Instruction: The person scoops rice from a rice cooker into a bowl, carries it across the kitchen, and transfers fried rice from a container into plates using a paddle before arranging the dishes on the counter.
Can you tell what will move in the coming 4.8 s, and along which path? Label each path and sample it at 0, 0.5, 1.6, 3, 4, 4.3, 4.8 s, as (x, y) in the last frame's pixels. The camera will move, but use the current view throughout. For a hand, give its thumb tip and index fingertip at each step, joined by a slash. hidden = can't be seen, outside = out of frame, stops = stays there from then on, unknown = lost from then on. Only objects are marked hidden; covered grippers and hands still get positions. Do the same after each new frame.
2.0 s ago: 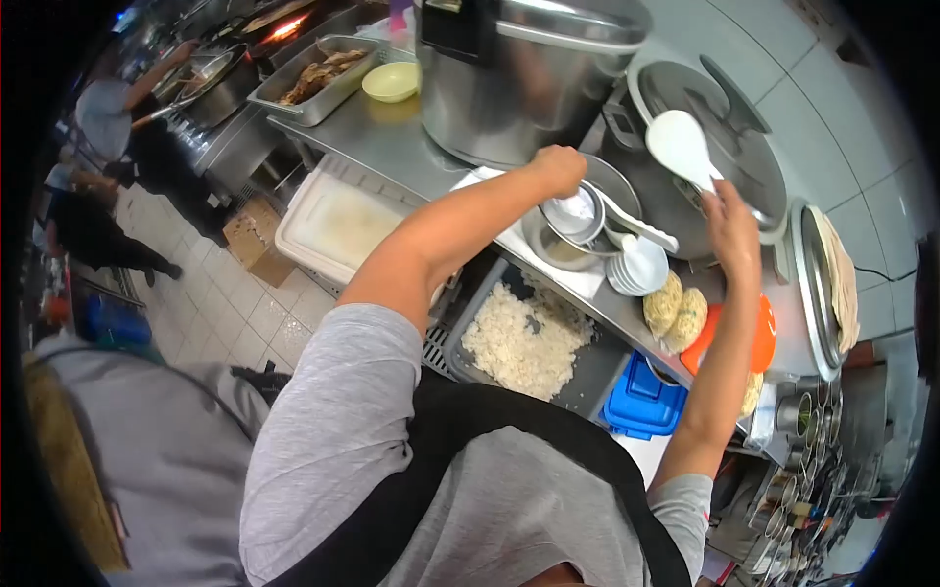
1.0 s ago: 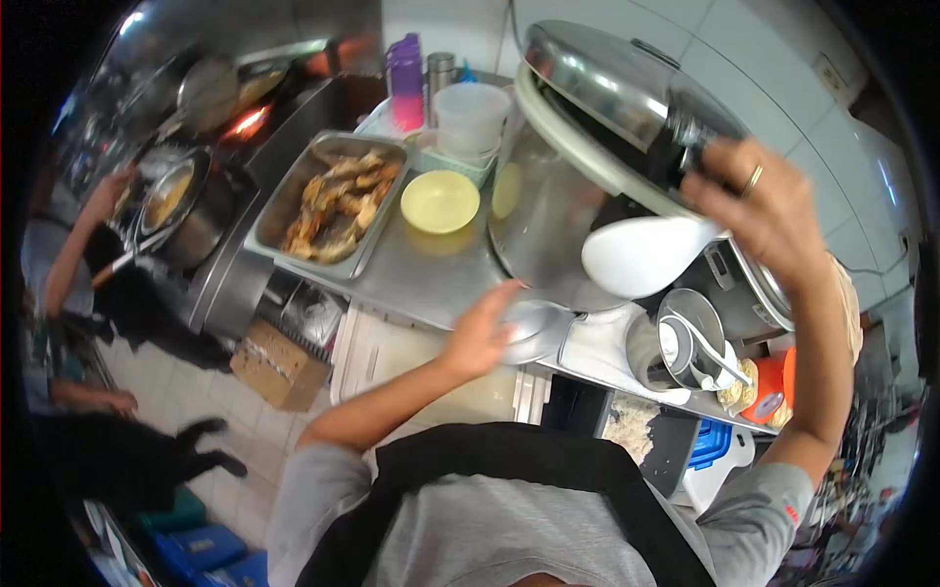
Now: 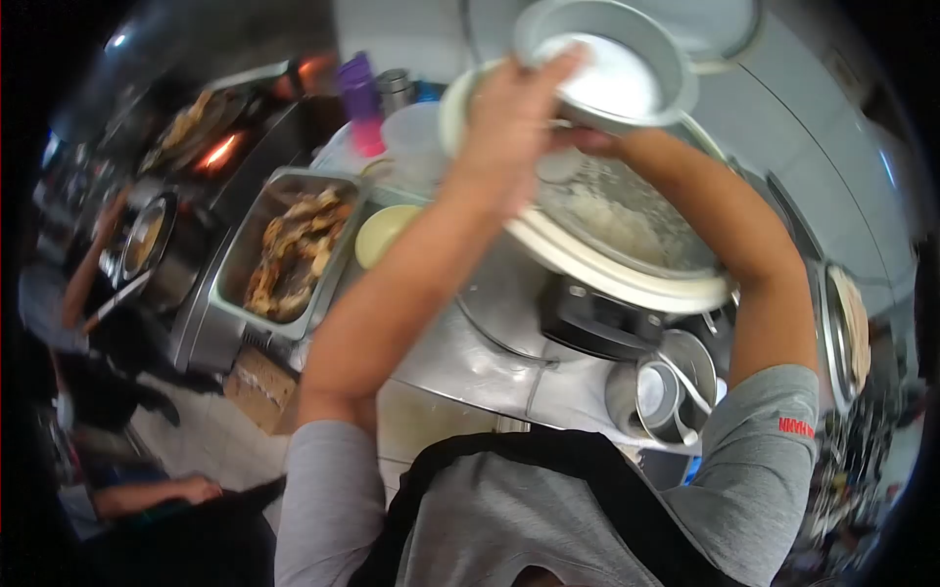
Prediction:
small metal rice bowl: (605, 65) (593, 68) (596, 93) (557, 74) (569, 66) (586, 96) (587, 74)
white rice paddle: (558, 158) hidden (630, 60) hidden (683, 138) (619, 74) (557, 169)
left hand: (579, 51)/(577, 52) (561, 64)/(549, 49) (575, 55)/(569, 66) (550, 41)/(556, 33) (564, 51)/(532, 37) (569, 60)/(557, 63) (566, 45)/(565, 48)
right hand: (588, 136)/(576, 132) (582, 230)/(579, 228) (678, 78)/(684, 85) (609, 208)/(610, 206) (713, 145)/(736, 162) (667, 110)/(652, 87) (585, 154)/(582, 154)

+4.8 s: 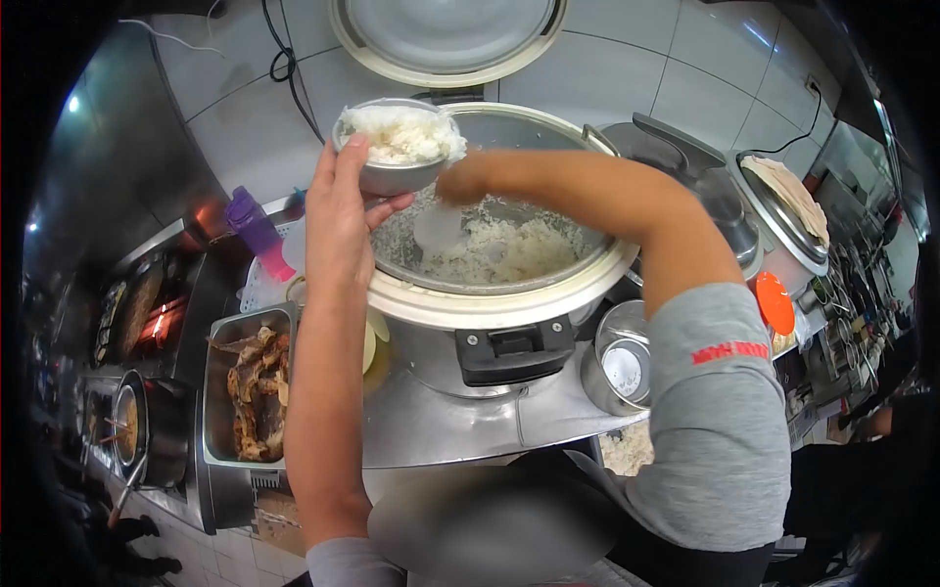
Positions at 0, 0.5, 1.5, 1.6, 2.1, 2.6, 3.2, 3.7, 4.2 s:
small metal rice bowl: (398, 145) (380, 147) (413, 161) (416, 164) (377, 175) (409, 158) (419, 164) (419, 166) (304, 390)
white rice paddle: (439, 223) (434, 196) (417, 89) (415, 122) (435, 162) (454, 86) outside outside (672, 145)
hinged steel rice cooker lid: (448, 26) (448, 26) (448, 26) (448, 26) (448, 26) (448, 26) (448, 26) outside (566, 166)
left hand: (364, 135)/(374, 130) (345, 138)/(358, 131) (384, 146)/(363, 137) (378, 147)/(363, 139) (341, 147)/(375, 150) (339, 151)/(369, 139) (354, 152)/(382, 145) (351, 150)/(378, 143) (257, 428)/(266, 387)
right hand: (456, 197)/(455, 198) (474, 291)/(469, 278) (504, 112)/(451, 69) (501, 139)/(444, 104) (538, 160)/(472, 177) (520, 150)/(485, 97) outside outside (644, 103)/(628, 50)

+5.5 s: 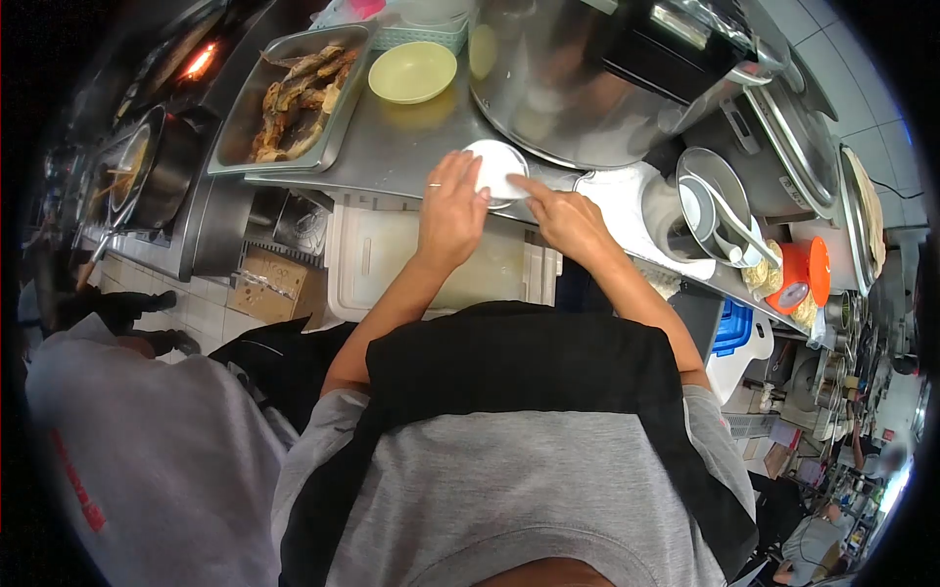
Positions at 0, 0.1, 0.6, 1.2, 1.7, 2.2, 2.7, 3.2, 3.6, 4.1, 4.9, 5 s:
small metal rice bowl: (492, 176) (489, 170) (489, 177) (499, 183) (526, 192) (600, 262) (612, 362) (637, 361) (740, 352) (779, 341) (794, 406) (807, 434)
white rice paddle: (502, 170) (502, 174) (501, 170) (517, 171) (499, 185) (717, 188) (727, 200) (727, 200) (727, 200) (727, 200) hidden hidden
steel cooker lid with gray handle: (805, 132) (805, 132) (805, 132) (805, 132) (805, 132) (805, 132) (781, 110) (784, 111) (810, 140) stops
steel cooker lid covered with a cloth: (861, 210) (861, 210) (861, 210) (861, 210) (861, 210) (861, 210) (861, 210) (861, 210) (857, 215) (862, 202) (884, 297) (884, 297)
left hand: (483, 189)/(477, 156) (491, 194)/(487, 164) (460, 174)/(464, 152) (465, 186)/(464, 167) (469, 194)/(466, 171) (506, 258)/(492, 223) (560, 383)/(541, 355) (583, 387)/(566, 358) (682, 373)/(660, 347) (729, 360)/(714, 335) (755, 372)/(757, 354) (780, 401)/(781, 386)
right hand: (532, 203)/(520, 179) (527, 202)/(515, 181) (534, 185)/(521, 171) (551, 207)/(536, 179) (535, 228)/(527, 202) (784, 228)/(787, 216) (817, 98)/(819, 82) (813, 94)/(812, 81) (872, 190)/(875, 181) (884, 202)/(884, 190) (730, 471)/(732, 465) (689, 501)/(687, 499)

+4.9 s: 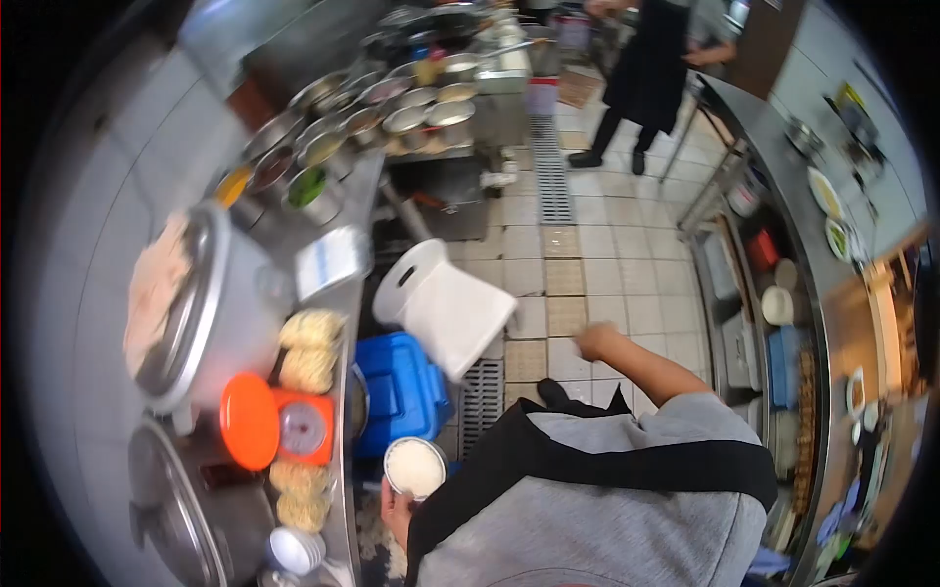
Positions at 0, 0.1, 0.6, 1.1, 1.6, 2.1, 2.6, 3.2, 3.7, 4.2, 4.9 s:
small metal rice bowl: (414, 468) (437, 428) (636, 236) (666, 138) (681, 85) (639, 49) (660, 40) (644, 14) (651, 9) stops
left hand: (406, 492)/(389, 471) (427, 449)/(411, 425) (642, 229)/(633, 215) (674, 117)/(671, 114) (685, 65)/(679, 62) (643, 37)/(638, 34) (658, 24)/(657, 24) (653, 8)/(648, 7) (699, 32)/(700, 34) (685, 15)/(684, 14) (668, 12)/(664, 9)
right hand: (586, 357)/(580, 340) (640, 382)/(638, 370) (700, 315)/(697, 308) (724, 201)/(721, 198) (734, 101)/(731, 100) (744, 94)/(751, 100) (739, 87)/(744, 88) (710, 60)/(711, 62) (723, 71)/(722, 74) (703, 37)/(701, 38) (643, 20)/(641, 21)

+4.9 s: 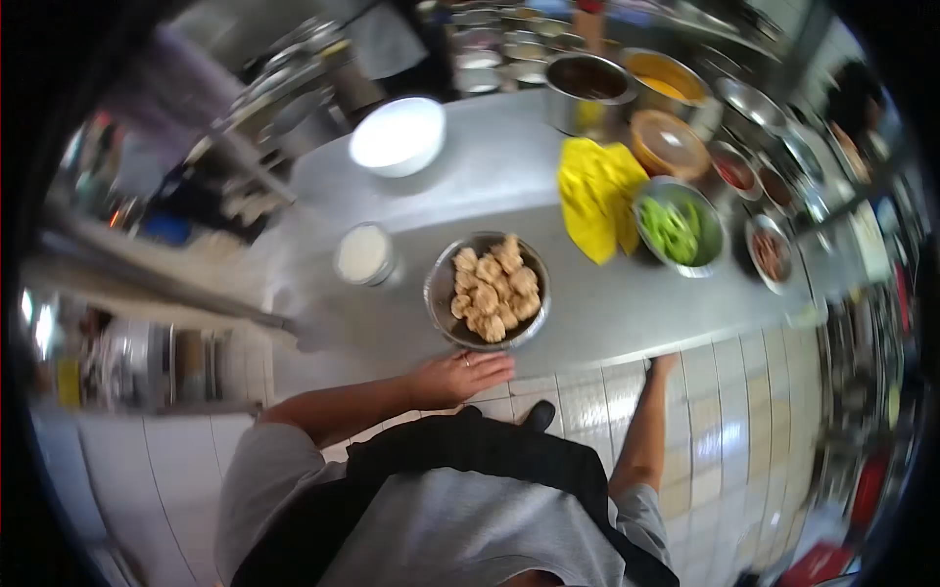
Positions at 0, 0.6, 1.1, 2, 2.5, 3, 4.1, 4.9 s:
empty white square plate: hidden hidden hidden (252, 431) (161, 334) (144, 311) (132, 338) (127, 278)
left hand: (475, 385)/(510, 369) (473, 387)/(505, 376) (478, 387)/(506, 375) (272, 495)/(278, 487) (180, 385)/(181, 380) (152, 326)/(155, 324) (136, 344)/(140, 346) (135, 282)/(137, 284)
right hand: (655, 333)/(663, 332) (663, 309)/(671, 307) (661, 321)/(670, 313) (263, 410)/(253, 400) (176, 319)/(172, 316) (154, 296)/(153, 295) (131, 294)/(133, 298) (130, 263)/(134, 270)

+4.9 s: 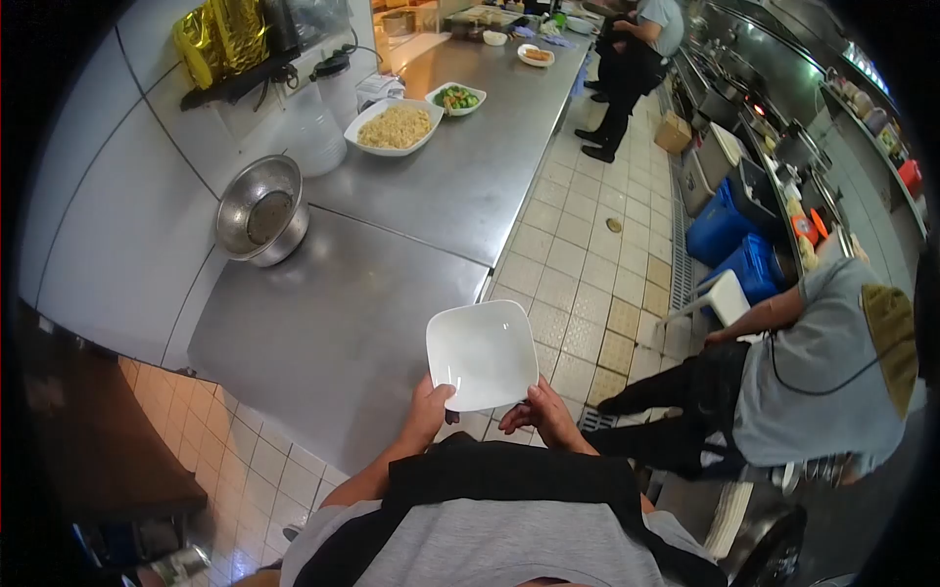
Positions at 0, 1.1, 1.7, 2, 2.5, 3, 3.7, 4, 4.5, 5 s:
empty white square plate: (482, 354) (630, 116) (528, 67) (522, 61) (523, 58) stops
white plate of fried rice: (394, 128) (398, 127) (417, 152) (479, 147) (543, 98) (514, 77) (525, 56) stops
left hand: (451, 386)/(457, 374) (408, 146)/(405, 148) (441, 165)/(428, 170) (505, 162)/(490, 173) (570, 111)/(555, 126) (541, 90)/(526, 98) (541, 66)/(531, 69) stops
right hand: (529, 386)/(515, 370) (651, 134)/(642, 129) (545, 70)/(535, 73) (539, 64)/(531, 71) (548, 50)/(540, 55) (539, 56)/(528, 56) (553, 45)/(545, 46) (561, 25)/(557, 28) (543, 5)/(540, 7) (537, 8)/(534, 10)

